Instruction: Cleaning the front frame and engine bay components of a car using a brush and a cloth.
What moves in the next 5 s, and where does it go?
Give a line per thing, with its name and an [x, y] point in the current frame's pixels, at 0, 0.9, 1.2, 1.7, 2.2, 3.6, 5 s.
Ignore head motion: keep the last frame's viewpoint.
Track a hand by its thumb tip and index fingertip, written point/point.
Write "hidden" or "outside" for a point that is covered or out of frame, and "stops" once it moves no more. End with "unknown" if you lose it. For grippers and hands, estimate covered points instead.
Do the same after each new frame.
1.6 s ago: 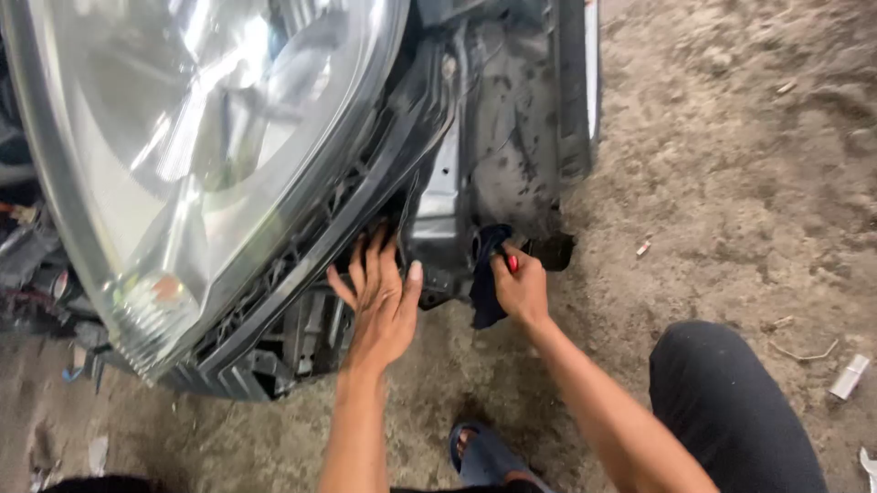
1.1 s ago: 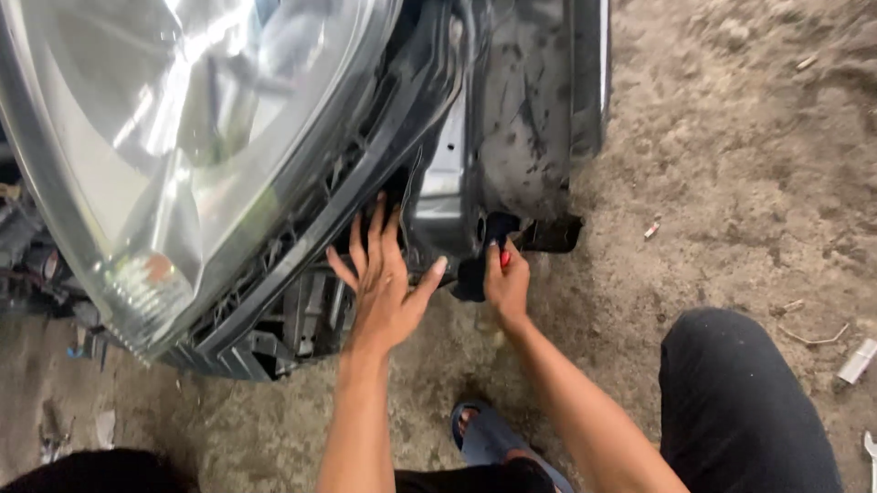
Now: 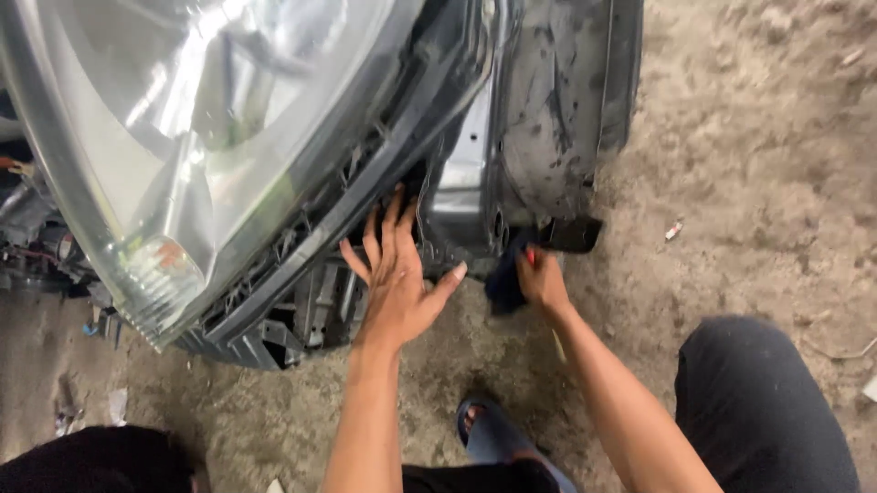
dark navy cloth: [508, 277] [465, 309] [488, 274] [467, 300] [461, 267] [494, 223] [501, 278]
yellow paintbrush with red tip: [540, 281] [490, 347] [481, 333] [495, 315] [478, 299] [505, 267] [525, 293]
left hand: [466, 271]/[416, 204] [468, 275]/[415, 205] [469, 271]/[417, 203] [471, 275]/[418, 202] [450, 285]/[416, 197] [443, 284]/[418, 195] [470, 243]/[414, 189]
right hand: [519, 255]/[527, 270] [487, 293]/[485, 309] [483, 281]/[484, 297] [483, 272]/[479, 292] [460, 277]/[452, 271] [501, 241]/[498, 257] [504, 277]/[511, 270]

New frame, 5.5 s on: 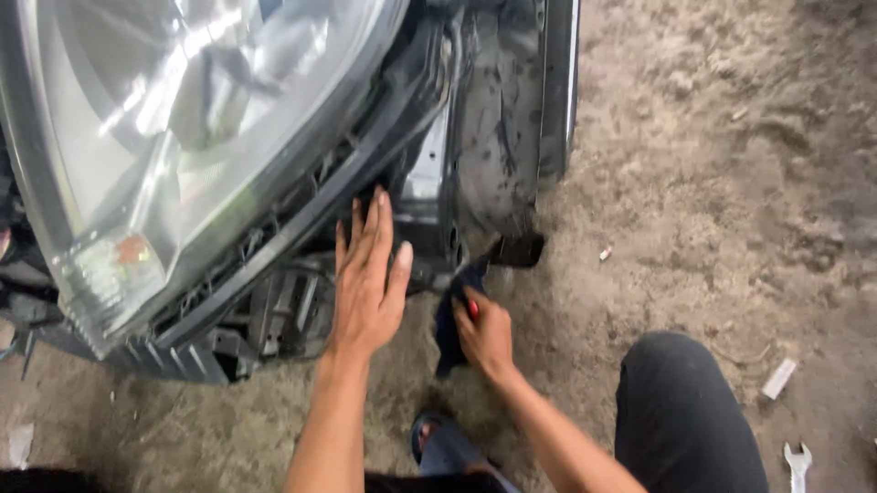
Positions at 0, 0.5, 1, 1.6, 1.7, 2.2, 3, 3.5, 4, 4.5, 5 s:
dark navy cloth: [454, 312] [435, 271] [448, 260] [444, 266] [448, 267] [448, 267] [443, 267] [450, 248] [456, 252] [459, 267] [457, 274]
yellow paintbrush with red tip: [474, 311] [470, 312] [529, 263] [527, 161] [540, 140] [511, 127] [485, 184] [512, 152] [500, 190] [498, 207] [494, 201]
left hand: [405, 253]/[388, 198] [427, 305]/[431, 221] [408, 281]/[442, 235] [410, 280]/[447, 234] [409, 286]/[447, 237] [403, 279]/[448, 238] [411, 285]/[447, 238] [409, 278]/[440, 226] [424, 274]/[450, 224] [435, 279]/[437, 249] [437, 277]/[435, 248]
right hand: [454, 303]/[456, 291] [449, 254]/[449, 235] [530, 220]/[503, 195] [551, 170]/[523, 182] [587, 161]/[556, 158] [531, 127]/[515, 137] [504, 170]/[491, 197] [522, 168]/[517, 169] [508, 195]/[499, 212] [506, 191]/[508, 222] [510, 196]/[510, 229]

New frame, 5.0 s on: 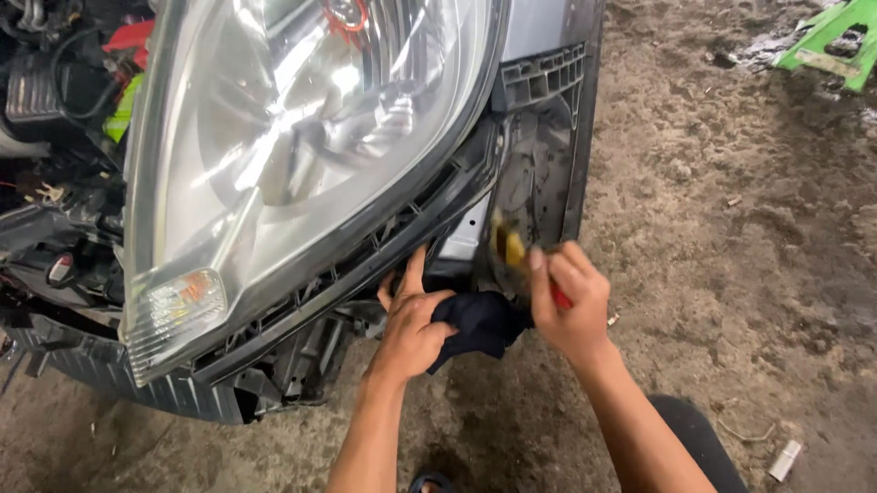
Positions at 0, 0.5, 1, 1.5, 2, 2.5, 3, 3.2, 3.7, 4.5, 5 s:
dark navy cloth: [478, 325] [482, 311] [485, 280] [519, 177] [506, 262] [517, 265] [516, 252] [541, 178] [552, 140] [551, 117] [536, 80]
yellow paintbrush with red tip: [525, 260] [533, 255] [520, 339] [567, 199] [564, 261] [572, 270] [557, 254] [599, 191] [624, 146] [635, 116] [620, 73]
left hand: [459, 326]/[459, 297] [462, 329]/[463, 302] [448, 315]/[462, 270] [482, 329]/[441, 244] [478, 321]/[434, 240] [484, 330]/[429, 246] [482, 326]/[431, 244] [481, 322]/[428, 240] [481, 324]/[430, 240] [481, 327]/[431, 247] [476, 313]/[433, 244]
right hand: [540, 257]/[538, 286] [541, 264]/[534, 275] [506, 328]/[518, 285] [518, 198]/[519, 170] [504, 286]/[512, 267] [519, 302]/[516, 278] [505, 283]/[511, 260] [524, 199]/[538, 180] [548, 158]/[552, 136] [557, 154]/[553, 128] [542, 105]/[539, 78]

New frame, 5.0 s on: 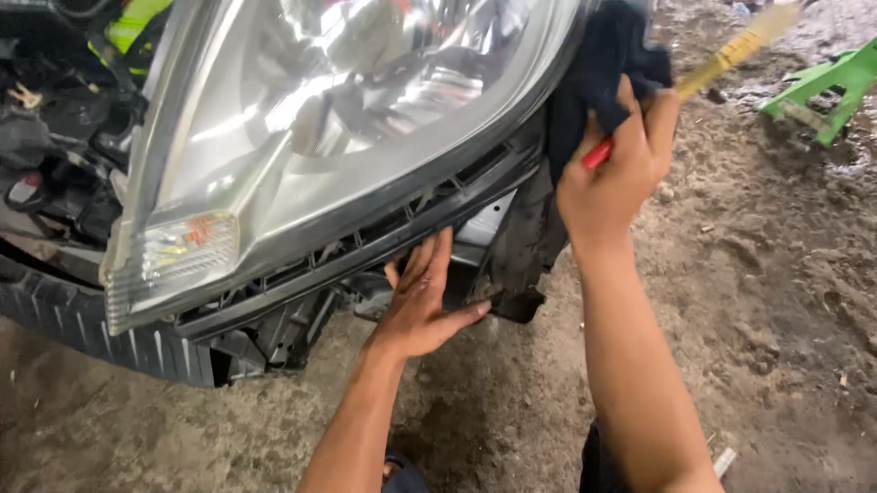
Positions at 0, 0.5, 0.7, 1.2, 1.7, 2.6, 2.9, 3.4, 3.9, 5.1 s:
dark navy cloth: [603, 75] [615, 75] [637, 74] [591, 95] [593, 147] [473, 282] [487, 293] [551, 218] [571, 230] [583, 224]
yellow paintbrush with red tip: [692, 85] [713, 94] [732, 97] [641, 116] [682, 143] [512, 284] [534, 290] [818, 235] [763, 137] [736, 111]
left hand: [486, 302]/[446, 227] [488, 306]/[444, 228] [485, 306]/[446, 230] [488, 315]/[442, 229] [485, 320]/[441, 230] [487, 353]/[480, 277] [474, 334]/[495, 290] [510, 190]/[538, 162] [530, 212]/[546, 180] [549, 209]/[553, 179]
right hand: [603, 103]/[608, 74] [639, 141]/[637, 64] [650, 124]/[653, 67] [584, 143]/[570, 117] [620, 152]/[611, 122] [473, 296]/[474, 252] [498, 299]/[493, 251] outside/[855, 217] [815, 94]/[798, 147] [796, 65]/[756, 124]

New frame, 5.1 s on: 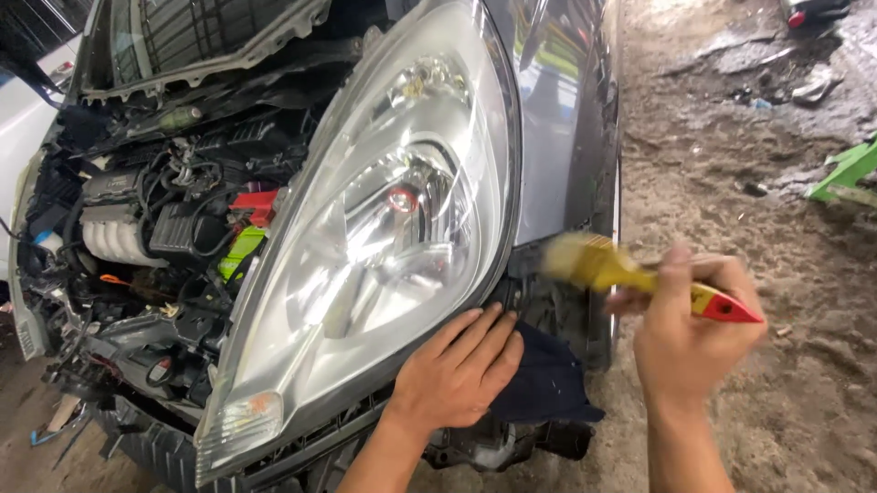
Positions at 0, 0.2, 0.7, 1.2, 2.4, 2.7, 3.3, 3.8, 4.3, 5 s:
dark navy cloth: [545, 378] [544, 378] [543, 383] [531, 392] [417, 388] [488, 322] [447, 385] [418, 440] outside [365, 456]
yellow paintbrush with red tip: [644, 281] [627, 287] [596, 320] [588, 356] [445, 435] [480, 392] [462, 443] outside [548, 461] [471, 412]
left hand: [510, 369]/[518, 338] [504, 368]/[519, 336] [506, 372]/[517, 345] [489, 378]/[508, 348] [356, 447]/[358, 421] [369, 453]/[347, 421] [345, 441]/[351, 414] [353, 481]/[375, 433] outside/[396, 467] [384, 451]/[333, 428]
right hand: [675, 246]/[666, 289] [650, 252]/[645, 282] [622, 304]/[626, 342] [611, 340]/[600, 371] [399, 422]/[430, 439] [465, 352]/[484, 379] [440, 468]/[422, 435] [426, 472]/[437, 479] [569, 421]/[537, 421] [487, 371]/[464, 400]

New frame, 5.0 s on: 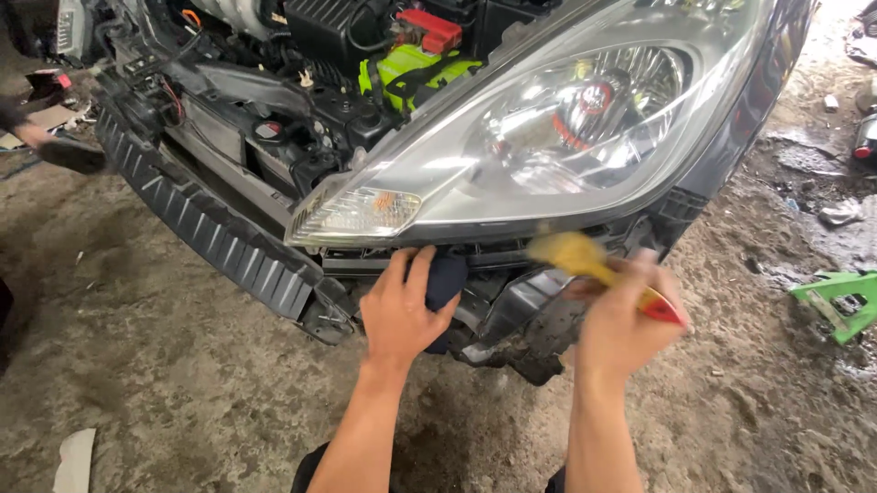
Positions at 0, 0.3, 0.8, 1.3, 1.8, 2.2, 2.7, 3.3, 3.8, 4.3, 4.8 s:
dark navy cloth: [444, 283] [459, 281] [456, 283] [455, 280] [443, 293] [367, 281] [390, 282] [405, 298] [481, 312] [437, 286] [574, 266]
yellow paintbrush with red tip: [606, 275] [597, 278] [581, 282] [597, 291] [590, 301] [503, 300] [474, 287] [520, 358] [537, 338] [495, 320] [563, 321]
left hand: [455, 288]/[432, 249] [462, 286]/[443, 251] [462, 284]/[445, 252] [463, 283]/[447, 249] [430, 304]/[441, 257] [361, 285]/[358, 250] [382, 279]/[385, 246] [422, 296]/[400, 251] [371, 276]/[412, 237] [383, 252]/[384, 253] [399, 261]/[399, 249]
right hand: [645, 250]/[602, 266] [639, 256]/[602, 274] [606, 272]/[585, 299] [621, 281]/[585, 291] [628, 296]/[593, 317] [525, 290]/[503, 294] [488, 265]/[462, 283] [539, 321]/[507, 312] [495, 312]/[506, 295] [449, 274]/[451, 270] [575, 287]/[565, 287]

